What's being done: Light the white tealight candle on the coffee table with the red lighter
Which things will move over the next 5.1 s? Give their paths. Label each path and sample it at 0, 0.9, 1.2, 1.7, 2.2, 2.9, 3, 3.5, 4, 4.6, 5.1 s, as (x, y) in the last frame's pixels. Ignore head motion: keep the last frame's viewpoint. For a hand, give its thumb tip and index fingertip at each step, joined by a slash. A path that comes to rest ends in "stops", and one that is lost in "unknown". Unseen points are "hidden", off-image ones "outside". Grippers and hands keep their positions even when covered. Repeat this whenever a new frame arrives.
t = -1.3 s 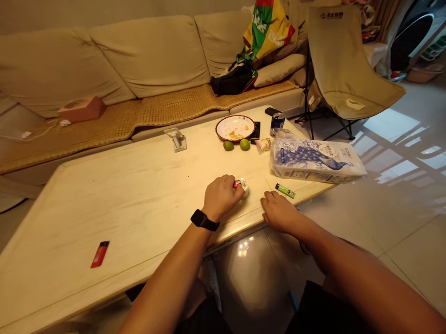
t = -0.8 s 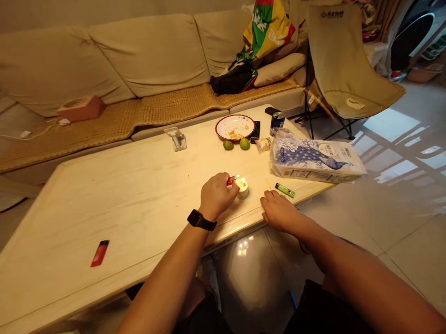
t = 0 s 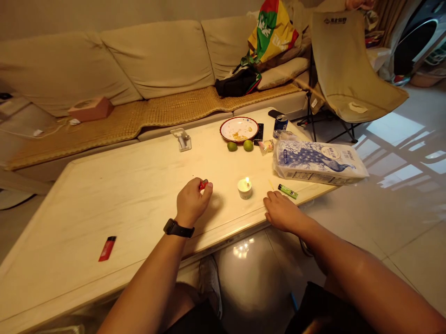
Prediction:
red lighter: (203, 186) (218, 182) (229, 183) (225, 183) (238, 183) (232, 180) (223, 179) (202, 185) (202, 186) (208, 184) (227, 184)
left hand: (209, 184)/(202, 192) (224, 182)/(218, 189) (234, 182)/(229, 188) (230, 183)/(225, 189) (241, 183)/(237, 187) (236, 180)/(231, 186) (229, 179)/(224, 185) (210, 184)/(203, 192) (208, 185)/(202, 193) (213, 183)/(207, 191) (232, 184)/(226, 189)

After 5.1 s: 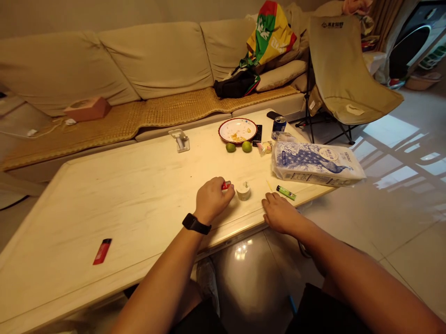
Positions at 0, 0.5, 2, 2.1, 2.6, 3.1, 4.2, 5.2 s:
red lighter: (225, 186) (238, 184) (208, 187) (208, 188) (209, 188) (225, 186) (239, 185) (209, 187)
left hand: (231, 186)/(224, 191) (241, 185)/(236, 188) (215, 187)/(207, 193) (215, 187)/(208, 194) (215, 188)/(208, 194) (229, 187)/(224, 191) (242, 186)/(237, 190) (215, 187)/(208, 193)

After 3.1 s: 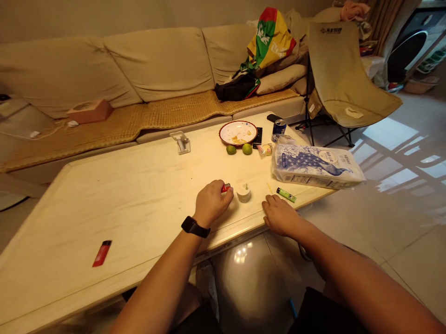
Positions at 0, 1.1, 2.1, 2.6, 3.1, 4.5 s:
red lighter: (225, 188) (239, 187) (209, 189) (204, 191) (208, 190) (227, 184)
left hand: (230, 189)/(224, 193) (242, 188)/(238, 192) (215, 189)/(208, 195) (211, 190)/(203, 197) (214, 190)/(207, 196) (234, 185)/(226, 190)

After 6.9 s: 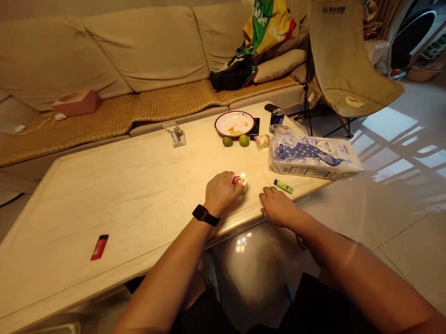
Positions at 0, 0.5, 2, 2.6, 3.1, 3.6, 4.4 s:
red lighter: (236, 180) (220, 177) (206, 181) (220, 180) (234, 180) stops
left hand: (239, 182)/(234, 185) (226, 178)/(219, 184) (213, 181)/(206, 189) (225, 180)/(220, 186) (237, 180)/(233, 184) stops

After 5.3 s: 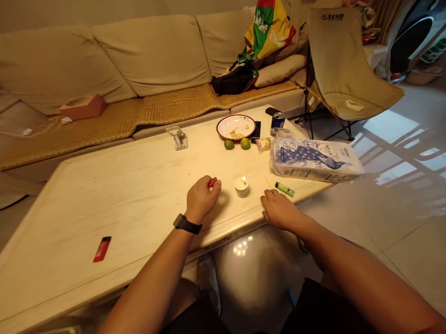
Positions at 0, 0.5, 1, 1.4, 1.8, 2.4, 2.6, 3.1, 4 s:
red lighter: (211, 183) (206, 183) (208, 184) (210, 184) (224, 182) (236, 182) (237, 183) (233, 182) (211, 187)
left hand: (218, 181)/(212, 190) (212, 181)/(208, 191) (214, 182)/(209, 191) (216, 182)/(211, 191) (228, 182)/(223, 188) (240, 183)/(235, 187) (241, 184)/(236, 188) (239, 184)/(232, 188) (218, 186)/(212, 194)

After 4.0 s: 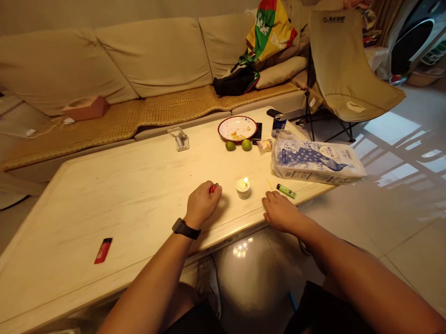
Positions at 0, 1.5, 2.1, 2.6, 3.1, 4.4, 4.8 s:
red lighter: (213, 188) (238, 184) (238, 185) (229, 184) hidden hidden hidden
left hand: (219, 187)/(213, 196) (240, 186)/(236, 189) (242, 186)/(237, 189) (235, 185)/(228, 191) unknown

